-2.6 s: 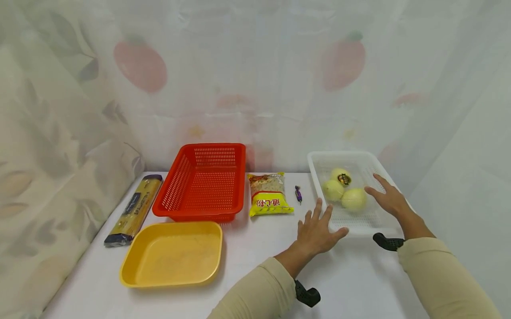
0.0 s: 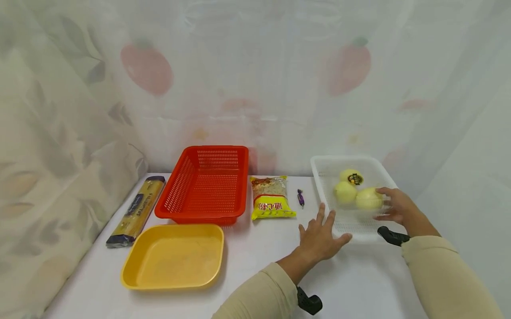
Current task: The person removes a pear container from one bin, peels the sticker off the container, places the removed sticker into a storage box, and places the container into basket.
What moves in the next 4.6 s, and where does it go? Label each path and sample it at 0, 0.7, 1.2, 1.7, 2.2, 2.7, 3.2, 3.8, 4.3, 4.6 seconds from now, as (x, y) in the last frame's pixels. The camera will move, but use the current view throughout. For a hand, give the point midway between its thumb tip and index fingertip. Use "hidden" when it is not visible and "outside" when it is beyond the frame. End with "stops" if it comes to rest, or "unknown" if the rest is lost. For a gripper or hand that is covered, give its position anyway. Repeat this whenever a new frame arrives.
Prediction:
clear plastic pear container: (357, 189) (360, 184) (364, 182) (364, 181) (355, 183) (340, 189) (323, 200) (303, 218) (288, 234) (284, 243)
round black and gold sticker: (355, 179) (359, 173) (362, 170) (363, 167) (355, 169) (340, 175) (324, 186) (305, 206) (289, 222) (285, 230)
left hand: (338, 222) (338, 222) (335, 220) (328, 186) (325, 177) (308, 183) (291, 195) (271, 215) (256, 233) (252, 242)
right hand: (378, 189) (376, 185) (383, 183) (385, 182) (377, 187) (362, 193) (346, 210) (331, 234) (313, 249) (308, 257)

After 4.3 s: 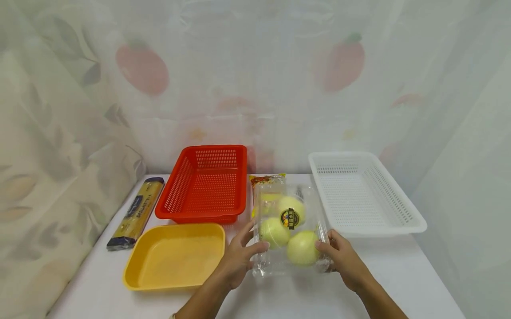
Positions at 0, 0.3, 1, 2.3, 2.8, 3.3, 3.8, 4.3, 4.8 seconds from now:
clear plastic pear container: (289, 230) (286, 239) (281, 250) stops
round black and gold sticker: (290, 219) (286, 227) (280, 239) (282, 242) stops
left hand: (257, 230) (253, 240) (250, 252) stops
right hand: (314, 244) (309, 253) (302, 264) (306, 266) (310, 240) (292, 225) (278, 232) (277, 235) (276, 236)

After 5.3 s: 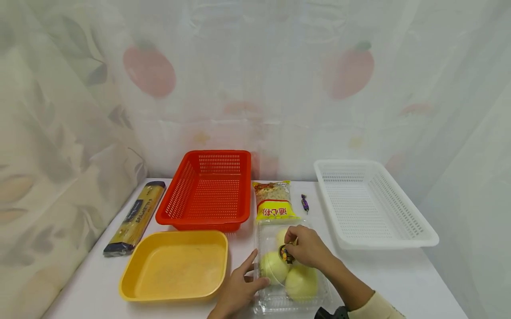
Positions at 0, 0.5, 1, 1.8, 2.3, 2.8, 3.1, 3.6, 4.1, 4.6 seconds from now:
round black and gold sticker: (287, 254) (287, 253) (286, 244) (291, 246) stops
left hand: (257, 265) (257, 265) (257, 265) (257, 265) (252, 266) (242, 265) (225, 259) (192, 255) (165, 252) (143, 254)
right hand: (282, 248) (282, 247) (286, 241) (294, 244) stops

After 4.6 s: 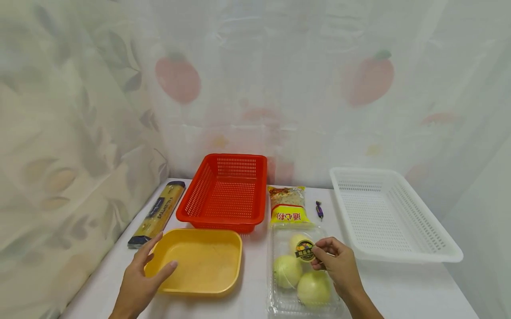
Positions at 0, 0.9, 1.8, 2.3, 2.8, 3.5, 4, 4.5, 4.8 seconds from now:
round black and gold sticker: (306, 251) (306, 250) (306, 251) (305, 251) (301, 242) (283, 228) (258, 226) (237, 224) (226, 224)
left hand: (164, 246) (151, 263) (156, 269) stops
right hand: (309, 250) (309, 250) (310, 250) (309, 250) (306, 241) (286, 227) (262, 223) (240, 221) (229, 222)

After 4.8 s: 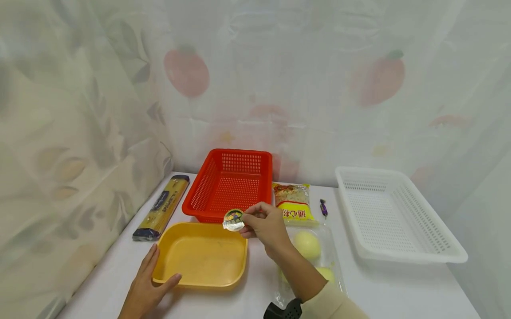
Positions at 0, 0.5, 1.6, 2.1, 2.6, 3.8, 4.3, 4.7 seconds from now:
round black and gold sticker: (234, 220) (217, 224) (203, 243) (199, 252) (199, 256) (197, 258) stops
right hand: (237, 218) (219, 222) (205, 242) (202, 250) (201, 255) (200, 255) (199, 257) (199, 252)

